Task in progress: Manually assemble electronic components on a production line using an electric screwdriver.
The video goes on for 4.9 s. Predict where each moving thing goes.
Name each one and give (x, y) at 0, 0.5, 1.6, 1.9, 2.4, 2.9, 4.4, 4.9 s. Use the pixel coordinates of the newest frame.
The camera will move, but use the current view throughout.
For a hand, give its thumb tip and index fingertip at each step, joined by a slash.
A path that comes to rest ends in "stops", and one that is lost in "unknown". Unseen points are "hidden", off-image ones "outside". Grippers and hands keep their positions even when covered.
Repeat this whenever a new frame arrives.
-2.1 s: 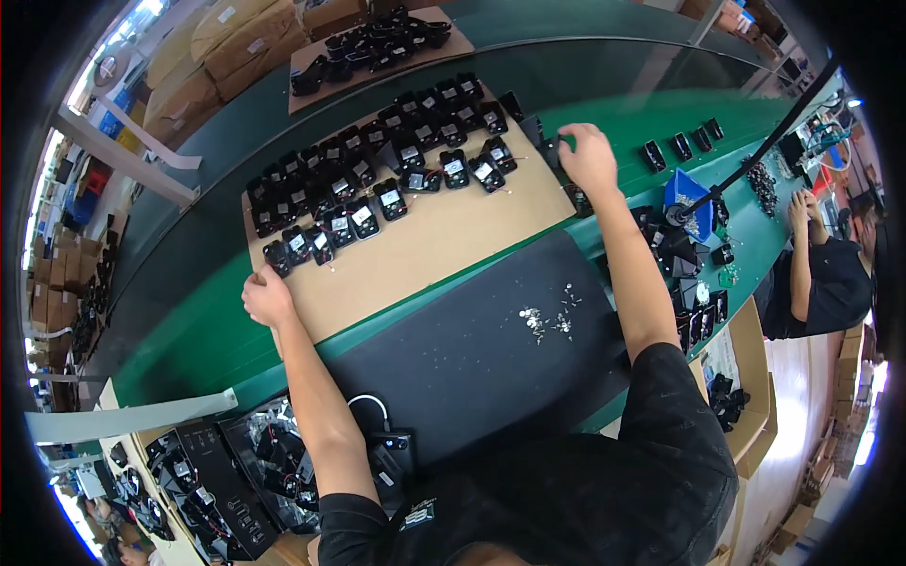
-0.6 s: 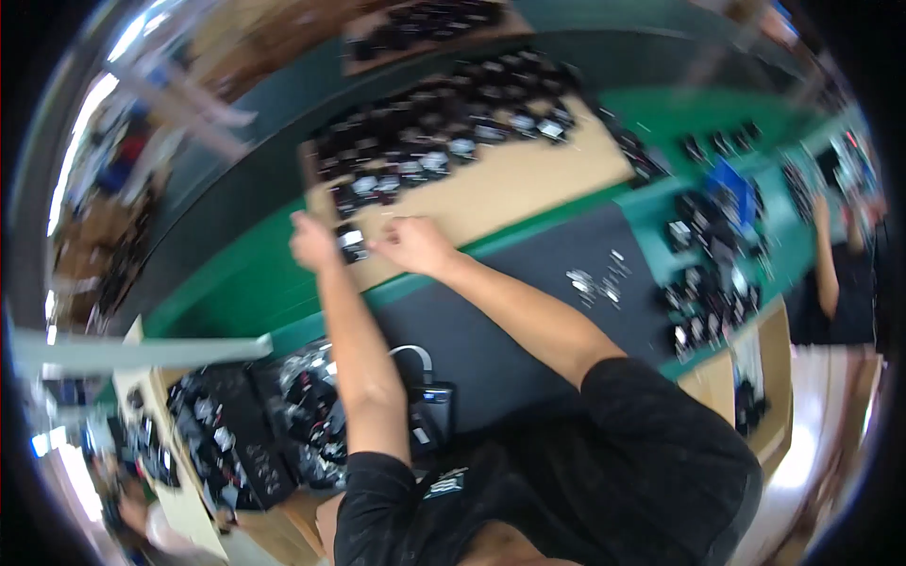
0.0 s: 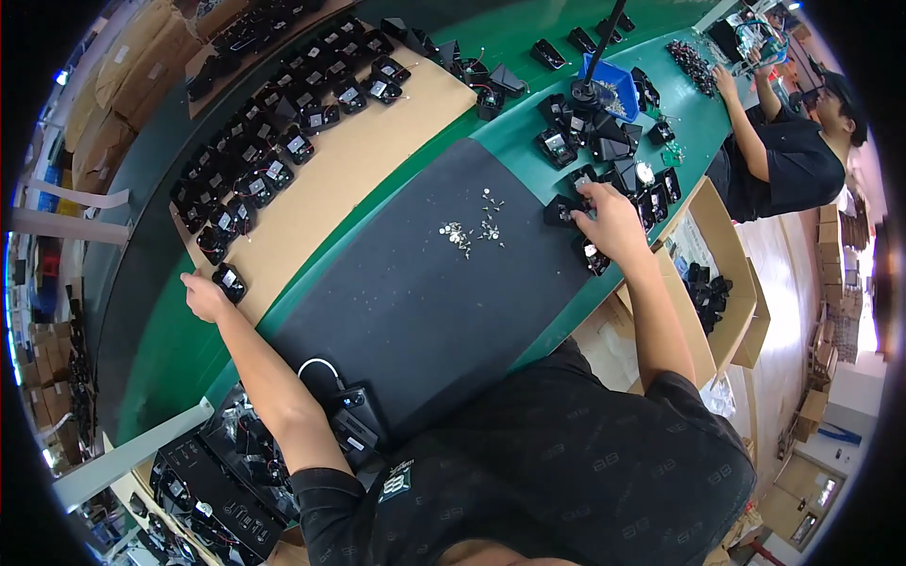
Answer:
black plastic housing: (583, 184) (567, 195) (239, 266) stops
black plastic housing: (562, 212) (562, 212) (562, 212) (564, 209) (581, 206) (299, 219) (249, 249) (249, 249)
right hand: (578, 214)/(583, 191) (580, 200)/(582, 197) (266, 278)/(265, 267) (564, 202)/(546, 181) (591, 199)/(583, 189) (304, 207)/(307, 200) (599, 242)/(604, 234) (599, 237)/(604, 228)

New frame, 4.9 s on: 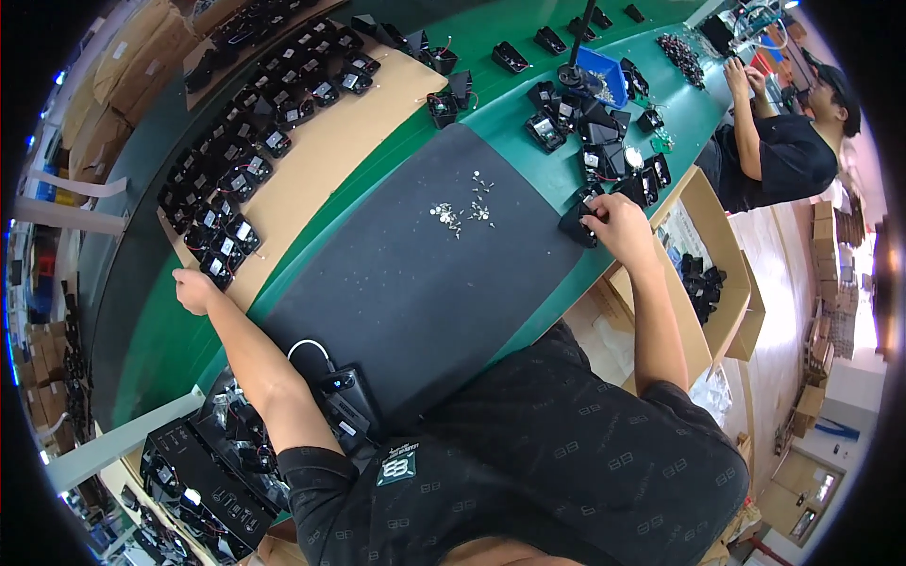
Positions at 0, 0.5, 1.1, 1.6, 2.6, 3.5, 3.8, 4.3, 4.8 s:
pair of black plastic housings: (580, 222) (578, 212) (577, 212) (545, 190) (254, 202) stops
black plastic housing: hidden hidden hidden hidden (611, 194) (623, 209) (626, 206) (303, 154) (278, 168)
right hand: (588, 220)/(593, 211) (585, 208)/(590, 193) (587, 197)/(579, 192) (563, 173)/(551, 167) (360, 169)/(359, 142) (626, 200)/(630, 194) (637, 195)/(642, 190) (303, 142)/(308, 134) (458, 127)/(457, 114)

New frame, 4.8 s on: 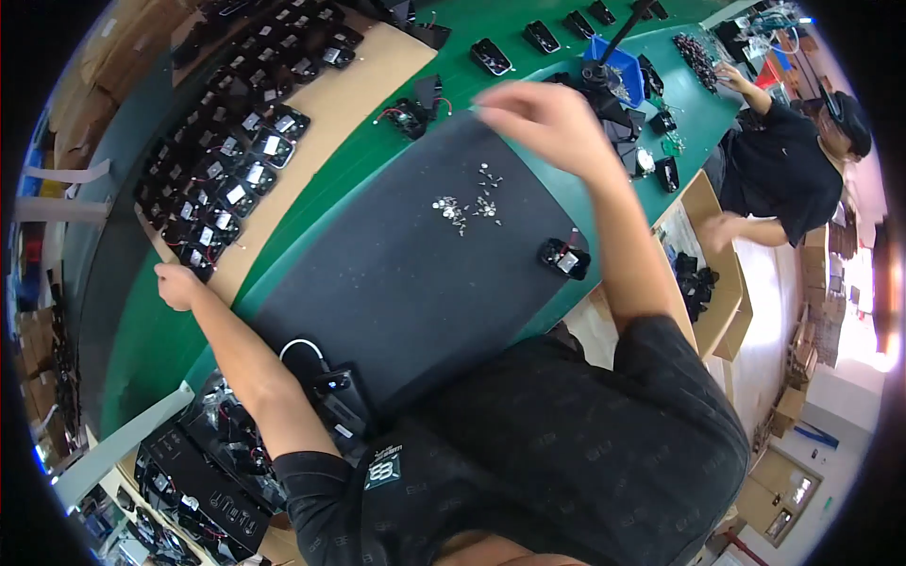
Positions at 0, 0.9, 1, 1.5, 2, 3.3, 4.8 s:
black plastic housing: (563, 259) (589, 188) (591, 187) (587, 187) (594, 176) (387, 81) (330, 110)
right hand: (489, 119)/(486, 104) (599, 182)/(591, 156) (599, 181)/(609, 155) (609, 188)/(608, 178) (598, 174)/(607, 162) (400, 79)/(400, 61) (587, 149)/(599, 154)

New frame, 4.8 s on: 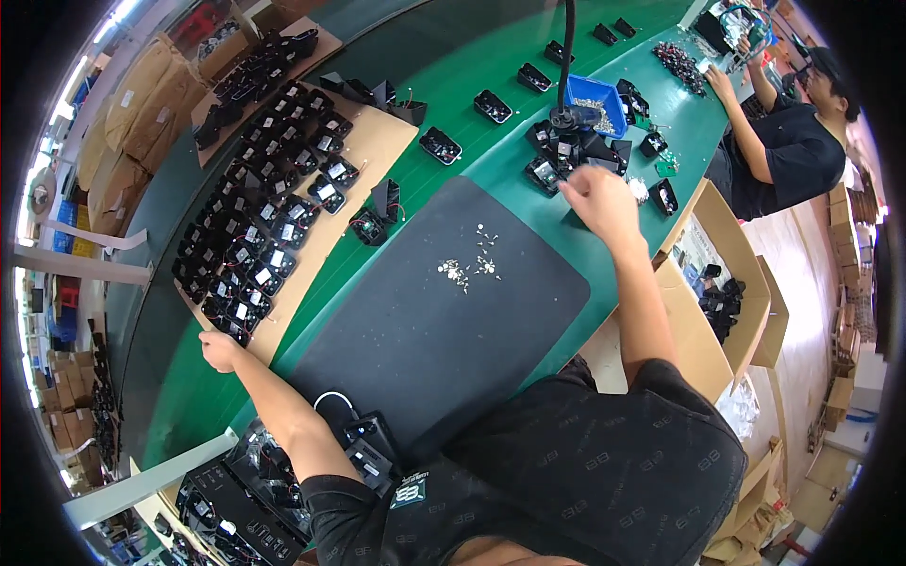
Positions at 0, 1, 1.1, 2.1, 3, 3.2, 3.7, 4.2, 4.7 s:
cardboard sheet with black housings: (283, 205) (297, 212) (292, 212) (275, 226) (258, 254) stops
pair of black plastic housings: (545, 175) (592, 217) (590, 213) (346, 158) (330, 183) stops
black housing with wires: (374, 218) (374, 218) (374, 218) (374, 218) (332, 237) (331, 291) (407, 314) (388, 363) (373, 347)
black housing with wires: hidden hidden hidden (325, 97) (330, 72) (332, 76) (378, 91) (390, 94) (416, 136)
left hand: (201, 335)/(209, 337) (205, 332)/(216, 336) (204, 332)/(216, 336) (194, 334)/(190, 343) (380, 218)/(352, 212) (383, 240)/(360, 243) (448, 267)/(428, 264) (427, 297)/(409, 296) (420, 313)/(402, 308)
right hand: (565, 191)/(578, 192) (599, 209)/(607, 203) (600, 209)/(608, 204) (351, 138)/(361, 129) (330, 79)/(319, 57) (330, 79)/(321, 60) (382, 94)/(361, 69) (390, 101)/(381, 76) (434, 138)/(411, 113)

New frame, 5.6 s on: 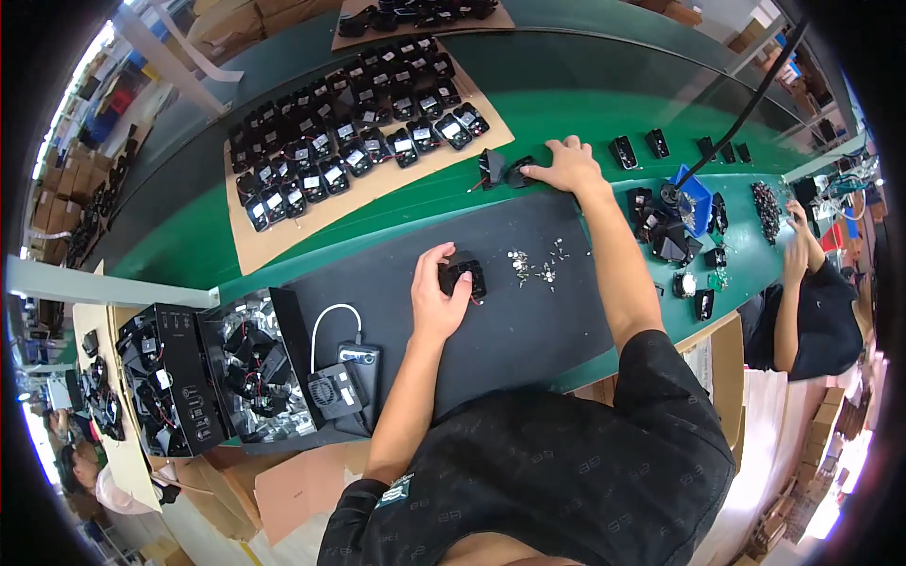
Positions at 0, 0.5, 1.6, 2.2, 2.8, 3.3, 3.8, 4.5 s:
black housing with wires: (462, 279) (467, 273) (423, 202) (545, 194) (638, 221) hidden hidden hidden
black housing with wires: (521, 173) (488, 172) (450, 190) (622, 235) hidden hidden hidden hidden
black plastic housing: hidden hidden hidden hidden hidden hidden (258, 366) (254, 412)
left hand: (463, 276)/(448, 246) (469, 273)/(458, 245) (432, 194)/(416, 167) (558, 195)/(552, 169) (636, 240)/(637, 212) (300, 349)/(265, 330) (268, 362)/(234, 341) (255, 428)/(244, 418)
right hand: (529, 172)/(552, 142) (499, 167)/(501, 155) (474, 195)/(459, 172) (609, 255)/(611, 231) (619, 283)/(631, 262) (558, 286)/(555, 272) (533, 279)/(536, 246) (342, 407)/(325, 405)

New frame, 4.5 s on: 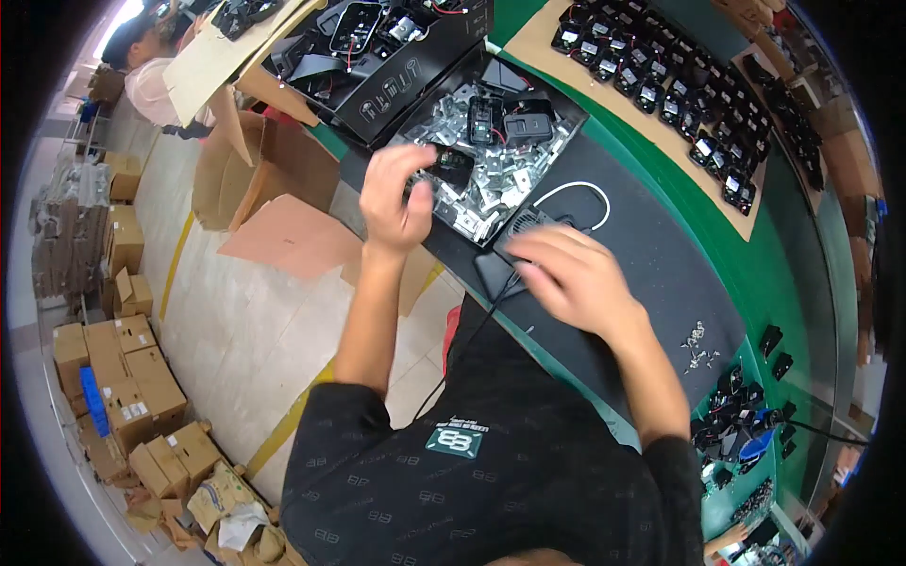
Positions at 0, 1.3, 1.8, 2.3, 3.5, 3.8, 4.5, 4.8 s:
black plastic housing: (450, 167) (456, 142) (456, 142) (456, 142) (456, 142) (456, 142) hidden hidden
handful of metal brackets: hidden (422, 174) (425, 182) (428, 187) (440, 216) (439, 207) (526, 144) (653, 310)
left hand: (429, 178)/(428, 157) (422, 198)/(409, 173) (424, 199)/(414, 174) (424, 196)/(417, 174) (421, 201)/(413, 184) (421, 209)/(419, 189) (437, 183)/(436, 154) (503, 211)/(501, 177)
right hand: (531, 266)/(521, 246) (441, 210)/(435, 194) (442, 211)/(444, 199) (448, 214)/(461, 211) (457, 248)/(460, 223) (452, 234)/(462, 217) (523, 124)/(508, 132) (658, 290)/(657, 292)

